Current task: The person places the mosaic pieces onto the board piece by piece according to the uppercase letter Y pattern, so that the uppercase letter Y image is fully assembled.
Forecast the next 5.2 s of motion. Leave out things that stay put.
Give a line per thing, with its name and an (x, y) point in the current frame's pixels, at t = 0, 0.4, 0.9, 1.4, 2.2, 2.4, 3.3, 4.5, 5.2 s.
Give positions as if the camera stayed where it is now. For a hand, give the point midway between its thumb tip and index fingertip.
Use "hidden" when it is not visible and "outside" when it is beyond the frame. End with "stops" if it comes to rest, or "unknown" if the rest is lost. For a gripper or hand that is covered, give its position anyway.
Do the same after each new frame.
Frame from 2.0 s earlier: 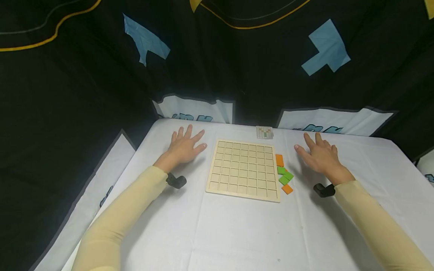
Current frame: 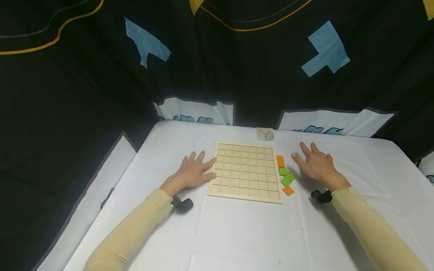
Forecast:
green square mosaic tile: (283, 172) (283, 172) (283, 172) (283, 172) (283, 171) (283, 171) (283, 172) (259, 171) (246, 177)
right hand: (291, 149) (293, 149) (288, 154) (281, 159) (276, 171) (276, 171) (277, 172) (253, 171) (240, 177)

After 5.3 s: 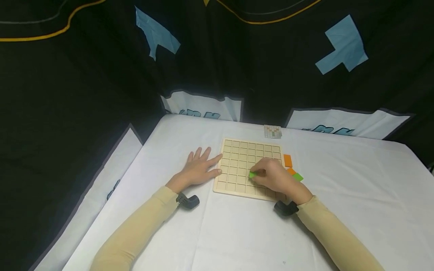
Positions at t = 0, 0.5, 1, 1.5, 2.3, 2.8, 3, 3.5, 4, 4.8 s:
right hand: (246, 175) (244, 179) (244, 181) (244, 181) (244, 181) (244, 181) (244, 181) (244, 180) (262, 170) (292, 170)

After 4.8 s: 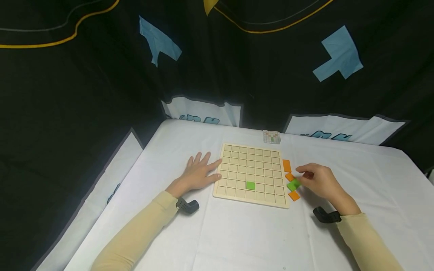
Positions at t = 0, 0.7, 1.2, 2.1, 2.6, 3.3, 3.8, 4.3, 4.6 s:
green square mosaic tile: (296, 182) (296, 182) (296, 183) (297, 184) (298, 184) (297, 182) (286, 179) (272, 174) (266, 175)
right hand: (291, 175) (293, 180) (291, 181) (290, 184) (290, 185) (290, 183) (278, 178) (265, 174) (259, 173)

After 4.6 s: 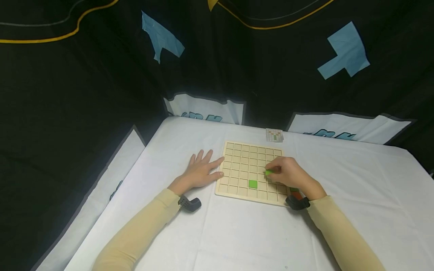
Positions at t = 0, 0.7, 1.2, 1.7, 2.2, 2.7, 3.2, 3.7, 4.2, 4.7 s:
green square mosaic tile: (269, 173) (256, 175) stops
right hand: (261, 172) (249, 174) (247, 175) (246, 175) (246, 174) (245, 174) (246, 174) (248, 171) (263, 165) (283, 170)

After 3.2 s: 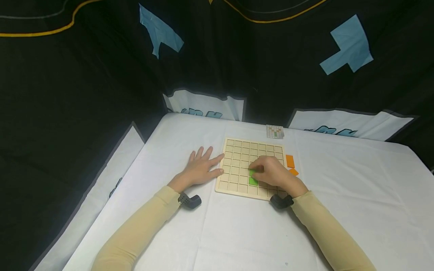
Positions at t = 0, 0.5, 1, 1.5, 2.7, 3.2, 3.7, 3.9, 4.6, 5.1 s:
right hand: (246, 171) (248, 168) (264, 162) (283, 167) (285, 180) stops

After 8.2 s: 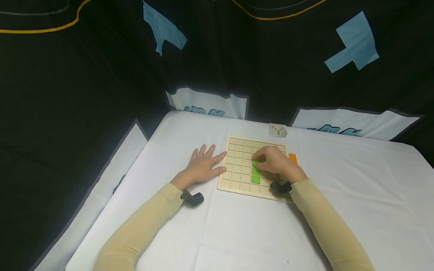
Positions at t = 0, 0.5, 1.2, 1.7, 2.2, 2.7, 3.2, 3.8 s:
right hand: (248, 162) (248, 162) (249, 162) (248, 162) (249, 162) (249, 161) (256, 161) (273, 165)

